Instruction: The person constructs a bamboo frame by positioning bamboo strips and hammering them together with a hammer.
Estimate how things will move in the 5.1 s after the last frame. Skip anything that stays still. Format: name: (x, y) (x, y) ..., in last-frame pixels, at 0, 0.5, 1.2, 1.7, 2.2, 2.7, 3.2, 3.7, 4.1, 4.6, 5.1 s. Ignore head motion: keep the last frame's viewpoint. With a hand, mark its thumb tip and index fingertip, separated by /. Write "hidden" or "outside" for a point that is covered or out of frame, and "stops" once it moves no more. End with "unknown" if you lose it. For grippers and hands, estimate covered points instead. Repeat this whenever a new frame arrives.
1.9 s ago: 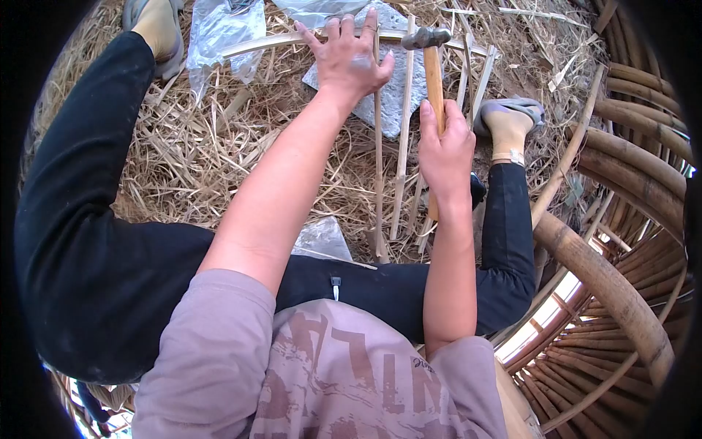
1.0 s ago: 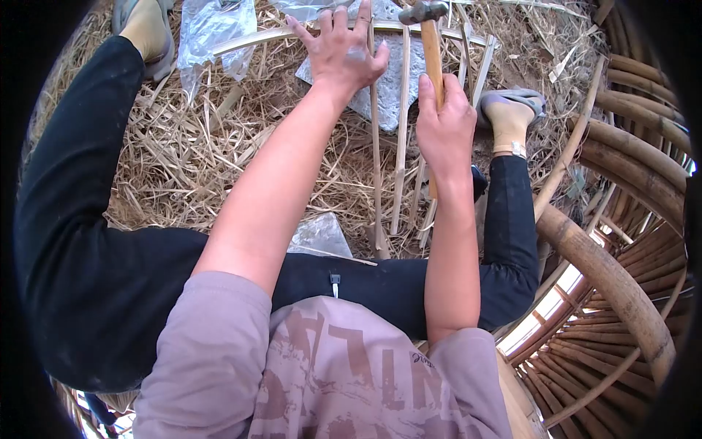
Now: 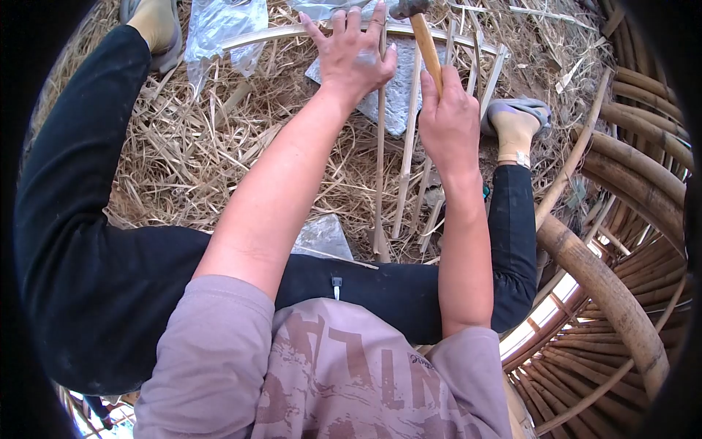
ball-peen hammer with wooden handle: (430, 57) (423, 40) (415, 50) (412, 52) (426, 38) (416, 43) (415, 52) (419, 51) (420, 52) (414, 53) (412, 53)
right hand: (426, 74)/(436, 83) (420, 64)/(431, 72) (416, 73)/(428, 79) (414, 73)/(426, 79) (414, 63)/(427, 71) (419, 66)/(432, 73) (417, 75)/(430, 80) (416, 74)/(426, 81) (411, 75)/(423, 81) (413, 76)/(427, 81) (417, 78)/(429, 82)

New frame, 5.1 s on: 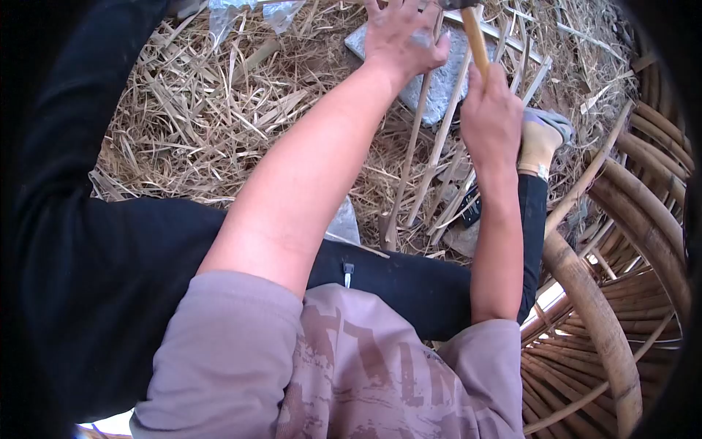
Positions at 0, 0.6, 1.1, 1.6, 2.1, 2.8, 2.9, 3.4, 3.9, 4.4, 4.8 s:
ball-peen hammer with wooden handle: (477, 46) (507, 61) (497, 57) (500, 58) (495, 58) (474, 51) (499, 61) (500, 56) (583, 113) (595, 230) (611, 284)
left hand: (451, 34)/outside (446, 33)/outside (447, 37)/outside (448, 36)/outside (450, 30)/outside (452, 37)/outside (448, 32)/outside (450, 35)/outside (451, 32)/outside (453, 35)/outside (449, 32)/(428, 16)
right hand: (478, 73)/(487, 80) (488, 72)/(493, 79) (478, 71)/(488, 79) (477, 70)/(485, 78) (476, 73)/(483, 81) (467, 73)/(479, 80) (478, 72)/(486, 79) (474, 67)/(482, 74) (567, 121)/(550, 127) (585, 234)/(572, 235) (600, 286)/(588, 281)

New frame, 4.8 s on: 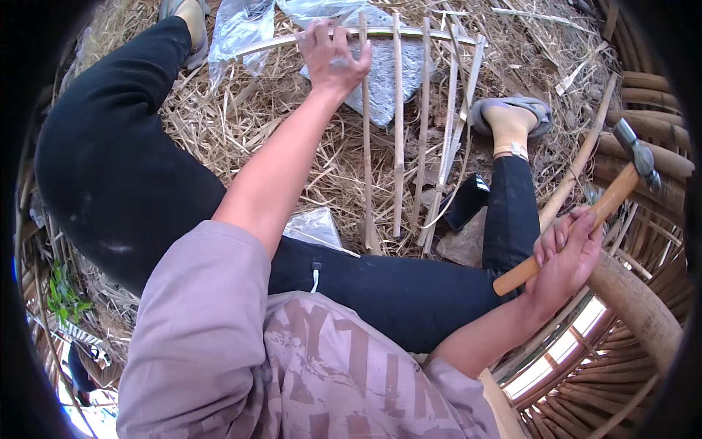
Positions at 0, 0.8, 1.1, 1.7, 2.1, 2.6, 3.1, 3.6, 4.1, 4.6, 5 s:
ball-peen hammer with wooden handle: (607, 204) (600, 208) (604, 210) (395, 73) (379, 42) (382, 48) (382, 48) (424, 58) (579, 191) (592, 195) (564, 165)
bamboo frame of curved rail and slats: (398, 97) (401, 106) (401, 108) (387, 94) (374, 80) (376, 86) (374, 85) (378, 86) (412, 110) (403, 102) (408, 102)
left hand: (368, 43)/(350, 38) (368, 46)/(356, 55) (368, 45)/(348, 37) (374, 51)/(332, 17) (375, 54)/(329, 16) (376, 54)/(331, 17) (374, 54)/(331, 17) (374, 52)/(332, 17) (302, 41)/(268, 44) (262, 36)/(278, 33) (265, 34)/(277, 31)
right hand: (592, 212)/(574, 215) (591, 213)/(573, 216) (593, 215)/(574, 218) (396, 97)/(409, 105) (374, 58)/(387, 60) (385, 65)/(395, 68) (382, 65)/(396, 68) (423, 73)/(434, 85) (571, 202)/(554, 209) (585, 206)/(566, 210) (553, 175)/(538, 184)

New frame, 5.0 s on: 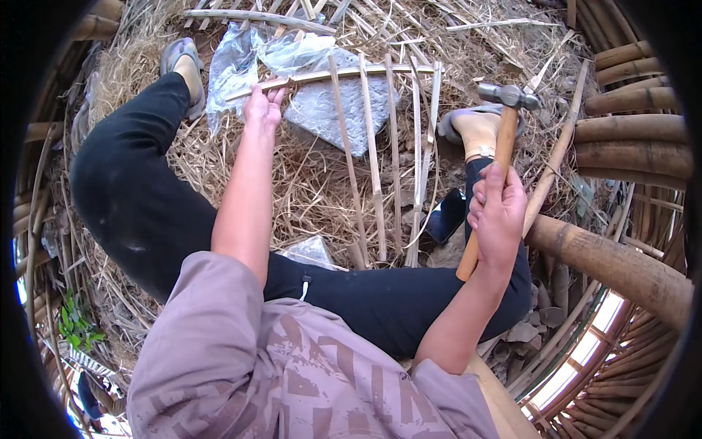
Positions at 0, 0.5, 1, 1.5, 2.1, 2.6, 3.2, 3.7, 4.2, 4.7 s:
ball-peen hammer with wooden handle: (503, 151) (346, 136) (318, 135) (312, 142) (604, 218) (578, 247) (557, 202) (546, 195) (540, 190) (523, 180)
bamboo frame of curved rail and slats: (371, 132) (359, 125) (347, 121) (323, 101) (399, 44) (552, 13) hidden hidden hidden hidden
left hand: (251, 86)/(261, 83) (249, 86)/(268, 79) (245, 76)/(261, 74) (226, 51)/(242, 51) outside unknown
right hand: (495, 163)/(484, 175) (347, 152)/(357, 167) (317, 150)/(328, 154) (312, 157)/(322, 163) (604, 227)/(580, 225) (583, 247)/(567, 245) (557, 205)/(539, 209) (544, 201)/(526, 207) (537, 197)/(519, 205) (520, 184)/(503, 194)

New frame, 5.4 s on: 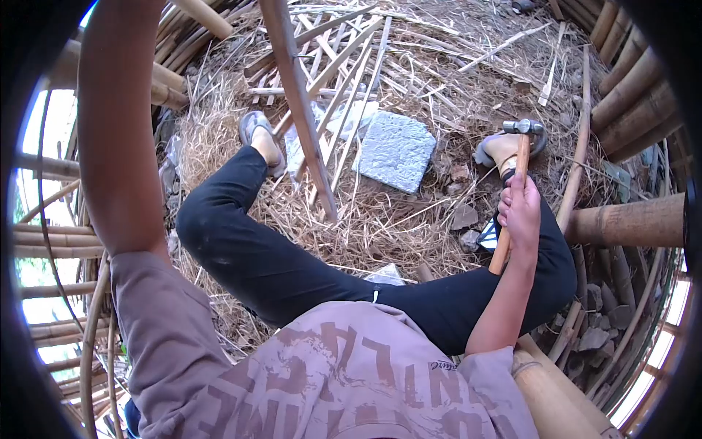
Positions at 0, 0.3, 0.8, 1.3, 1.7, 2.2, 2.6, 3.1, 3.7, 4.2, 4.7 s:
ball-peen hammer with wooden handle: (521, 167) (524, 167) (536, 166) (513, 161) (504, 163) (501, 154) (490, 151) (446, 156) (409, 144) (403, 135) (403, 137)
bamboo frame of curved rail and slats: (324, 82) (353, 57) (385, 113) (413, 151) (421, 151) (414, 143) (417, 141) (407, 134) stops
right hand: (520, 172)/(509, 185) (521, 172)/(511, 185) (534, 172)/(523, 183) (511, 169)/(504, 181) (503, 171)/(497, 183) (500, 165)/(493, 178) (487, 163)/(482, 175) (443, 169)/(448, 182) (410, 149)/(420, 138) (408, 130)/(413, 123) (408, 131)/(412, 126)

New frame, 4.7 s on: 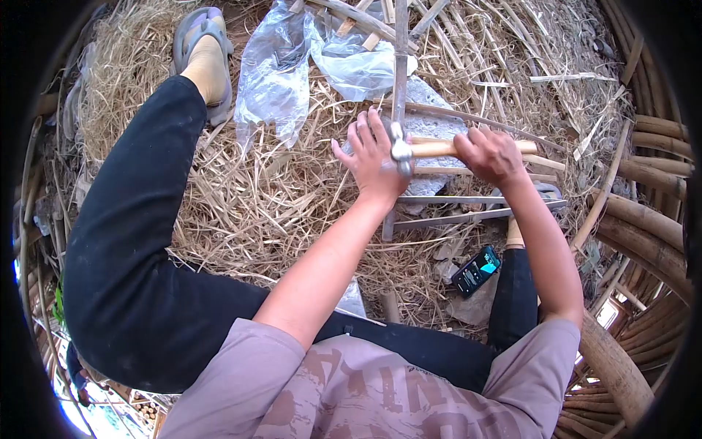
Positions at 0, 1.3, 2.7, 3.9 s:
ball-peen hammer with wooden handle: (443, 148) (440, 145) (445, 132) (466, 151)

